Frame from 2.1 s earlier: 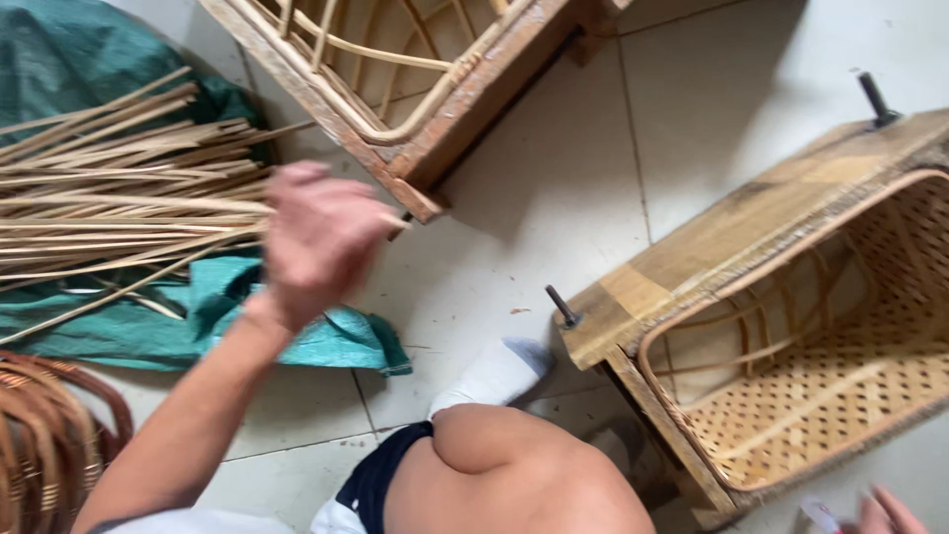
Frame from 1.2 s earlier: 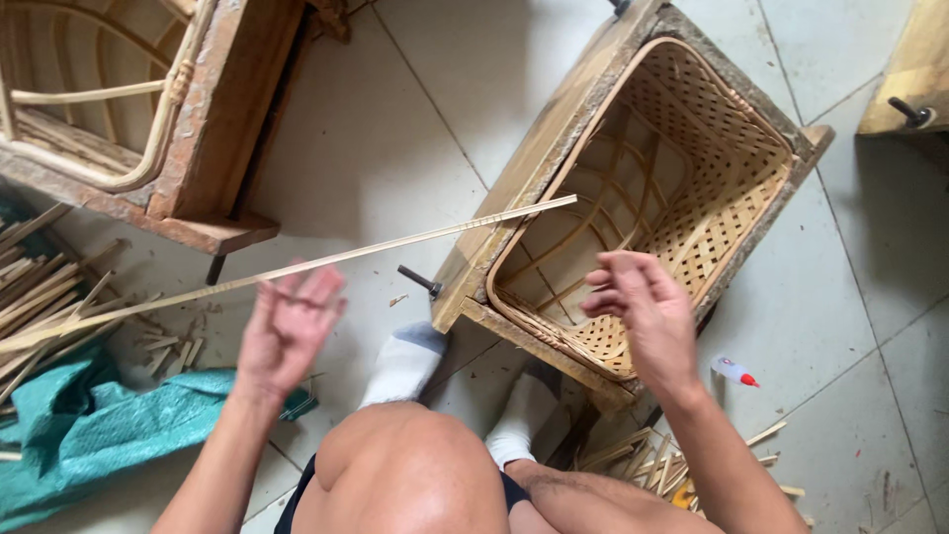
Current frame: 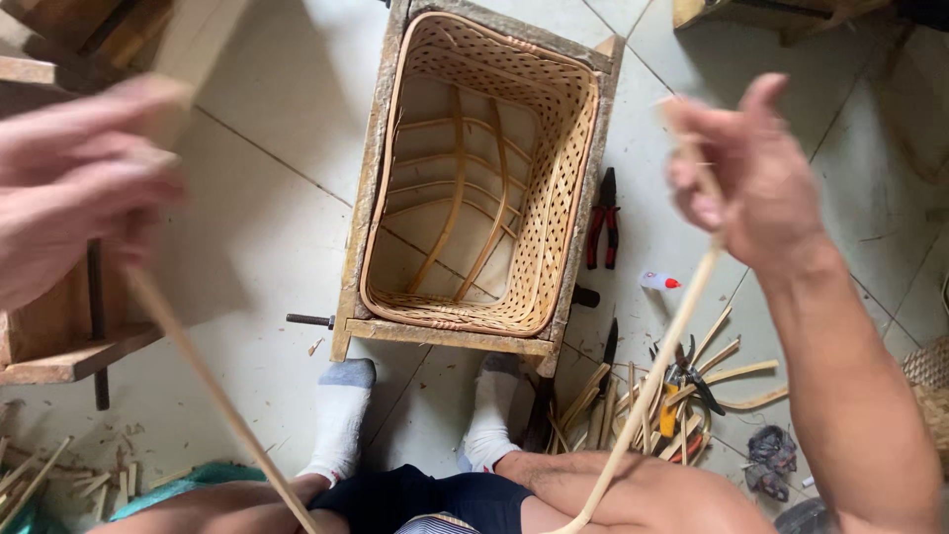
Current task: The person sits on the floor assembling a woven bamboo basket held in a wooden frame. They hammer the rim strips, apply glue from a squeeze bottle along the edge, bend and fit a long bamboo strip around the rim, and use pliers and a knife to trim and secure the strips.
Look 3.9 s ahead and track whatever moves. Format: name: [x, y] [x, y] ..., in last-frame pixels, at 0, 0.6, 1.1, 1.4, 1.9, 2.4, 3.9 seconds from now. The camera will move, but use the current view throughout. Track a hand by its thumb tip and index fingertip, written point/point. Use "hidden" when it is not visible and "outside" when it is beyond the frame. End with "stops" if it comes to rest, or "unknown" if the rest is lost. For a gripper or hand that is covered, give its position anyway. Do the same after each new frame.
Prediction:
long bamboo strip: [556, 530] [471, 441] [460, 315] [450, 327] [458, 326] [482, 355] [457, 374]
left hand: [190, 205]/[210, 157] [314, 276]/[273, 198] [435, 135]/[450, 69] [378, 140]/[401, 75] [421, 297]/[363, 305] [462, 343]/[433, 347] [470, 117]/[470, 117]
right hand: [786, 104]/[680, 134] [663, 244]/[693, 202] [589, 173]/[618, 135] [560, 180]/[583, 138] [554, 176]/[584, 137] [548, 204]/[570, 164] [537, 229]/[596, 184]

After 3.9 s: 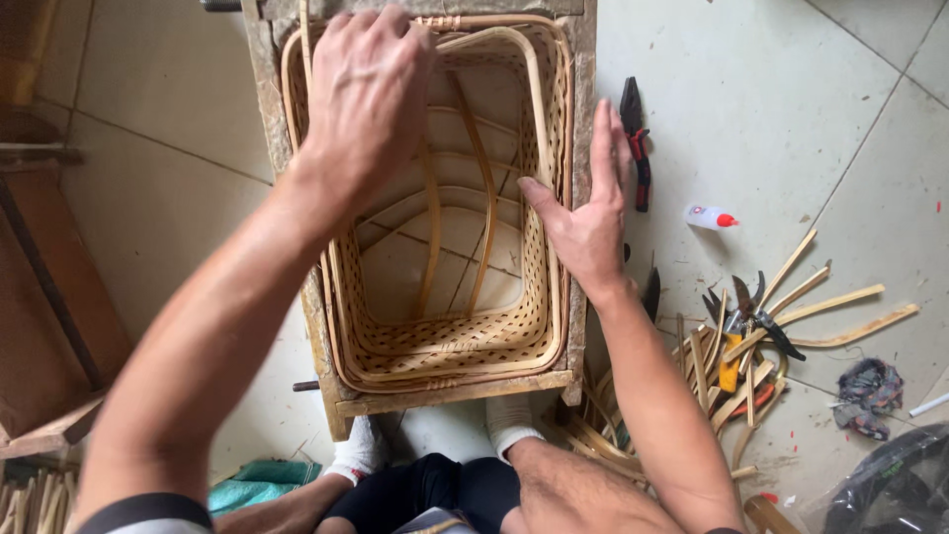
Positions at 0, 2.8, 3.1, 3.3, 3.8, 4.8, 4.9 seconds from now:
long bamboo strip: [449, 372] [455, 354] [450, 353] [456, 353] [456, 352] [456, 367] [456, 368]
left hand: [409, 43]/[411, 43] [309, 83]/outside [348, 61]/outside [343, 44]/outside [320, 27]/[292, 45] [378, 31]/[412, 8] [378, 28]/[413, 4]

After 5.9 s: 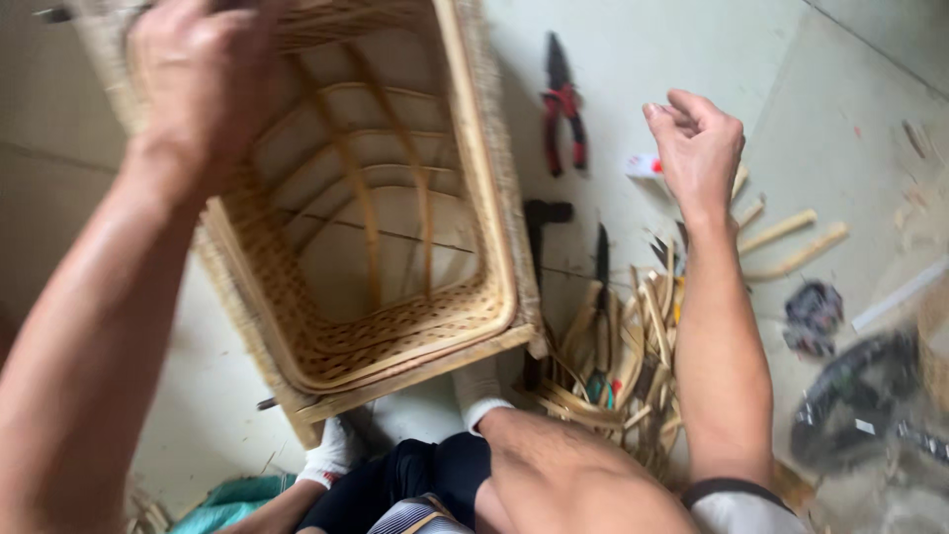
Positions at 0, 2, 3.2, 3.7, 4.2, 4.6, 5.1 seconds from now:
long bamboo strip: [408, 360] [416, 341] [410, 343] [414, 337] [416, 340] [418, 344] [405, 343]
yellow-handled shears: [679, 301] [578, 219] [346, 87] [319, 70] [667, 190] [675, 333] [663, 309]
left hand: [239, 36]/[264, 36] outside [281, 1]/outside outside outside [295, 2]/outside [317, 7]/outside
right hand: [662, 111]/[677, 96] [559, 252]/[547, 215] [359, 136]/[364, 118] [345, 110]/[341, 100] [613, 203]/[631, 172] [652, 305]/[715, 294] outside/[311, 12]

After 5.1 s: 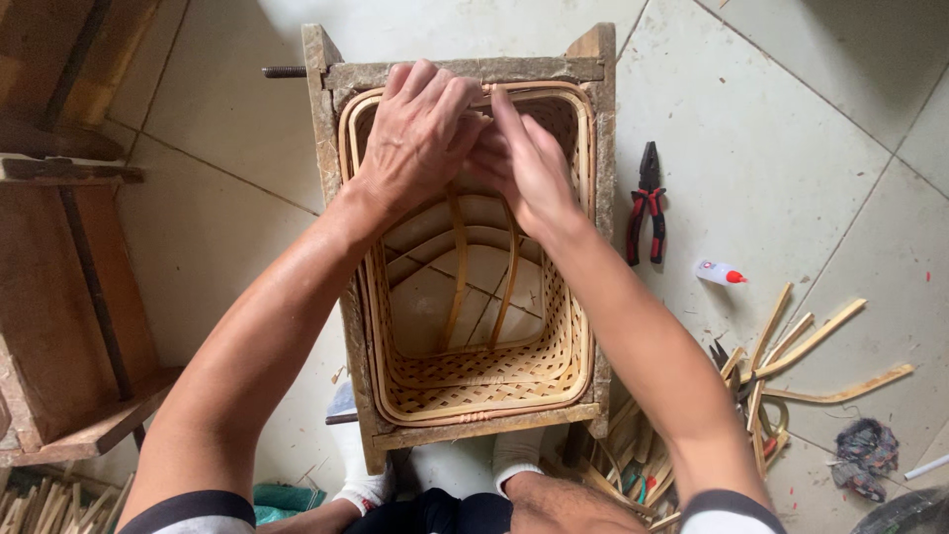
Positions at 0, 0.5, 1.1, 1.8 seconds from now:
yellow-handled shears: [722, 429] [725, 390] [725, 390] hidden
left hand: [478, 111]/[469, 98] [480, 135]/[473, 120] [470, 144]/[472, 134] [477, 140]/[468, 136]
right hand: [496, 91]/[478, 119] [491, 93]/[499, 99] [496, 106]/[499, 109] [526, 146]/[545, 117]

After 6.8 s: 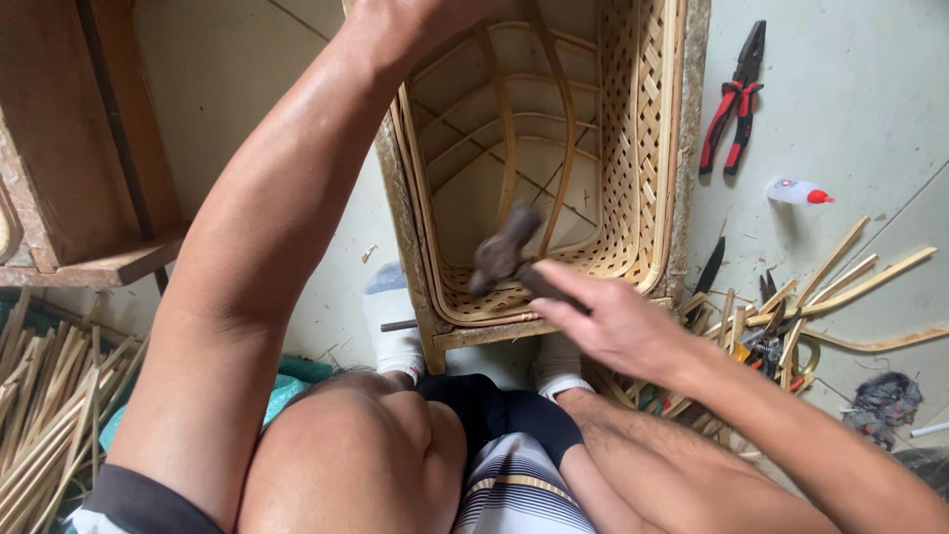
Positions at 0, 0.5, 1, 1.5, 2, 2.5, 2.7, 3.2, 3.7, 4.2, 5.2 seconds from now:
long bamboo strip: hidden hidden hidden [546, 306] [548, 299] [546, 305] [550, 312] [532, 336] [514, 349] [537, 337] [532, 334]
woven basket in wooden frame: [534, 126] [534, 126] [534, 126] [534, 126] [534, 126] [531, 127] [528, 136] [491, 151] [492, 153] [495, 150] [504, 141]
dark ball-peen hammer: [546, 282] [593, 368] [679, 345] [788, 207] [739, 34] [729, 30] [691, 85] stops
right hand: [540, 312]/[536, 276] [581, 385]/[571, 337] [673, 352]/[686, 328] [798, 180]/[792, 149] outside outside [660, 7]/outside outside outside [546, 29]/[536, 44] [389, 195]/[361, 175]

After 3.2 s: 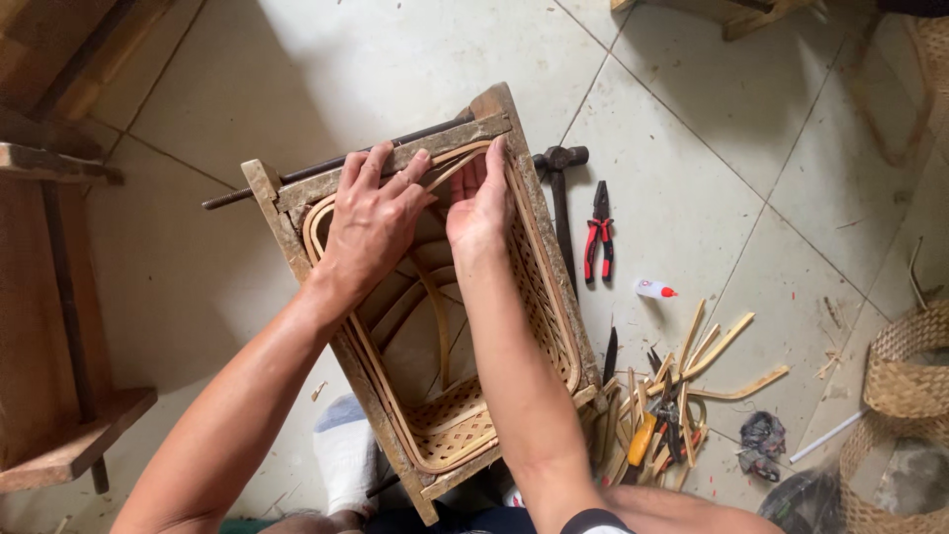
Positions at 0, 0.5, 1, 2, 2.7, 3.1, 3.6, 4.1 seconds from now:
long bamboo strip: [482, 441] [469, 455] [486, 440] [480, 438] [474, 450] [463, 458] [475, 453] [464, 447]
left hand: [427, 200]/[414, 192] [431, 203]/[419, 194] [422, 200]/[416, 194] [404, 198]/[399, 196] [407, 191]/[406, 155] [403, 195]/[408, 164] [398, 189]/[401, 174] [365, 185]/[363, 176]
right hand: [513, 114]/[489, 114] [517, 123]/[496, 123] [458, 212]/[450, 214] [343, 336]/[315, 321] [532, 239]/[494, 228] [528, 253]/[496, 236] [506, 251]/[471, 234] [652, 394]/[655, 382]

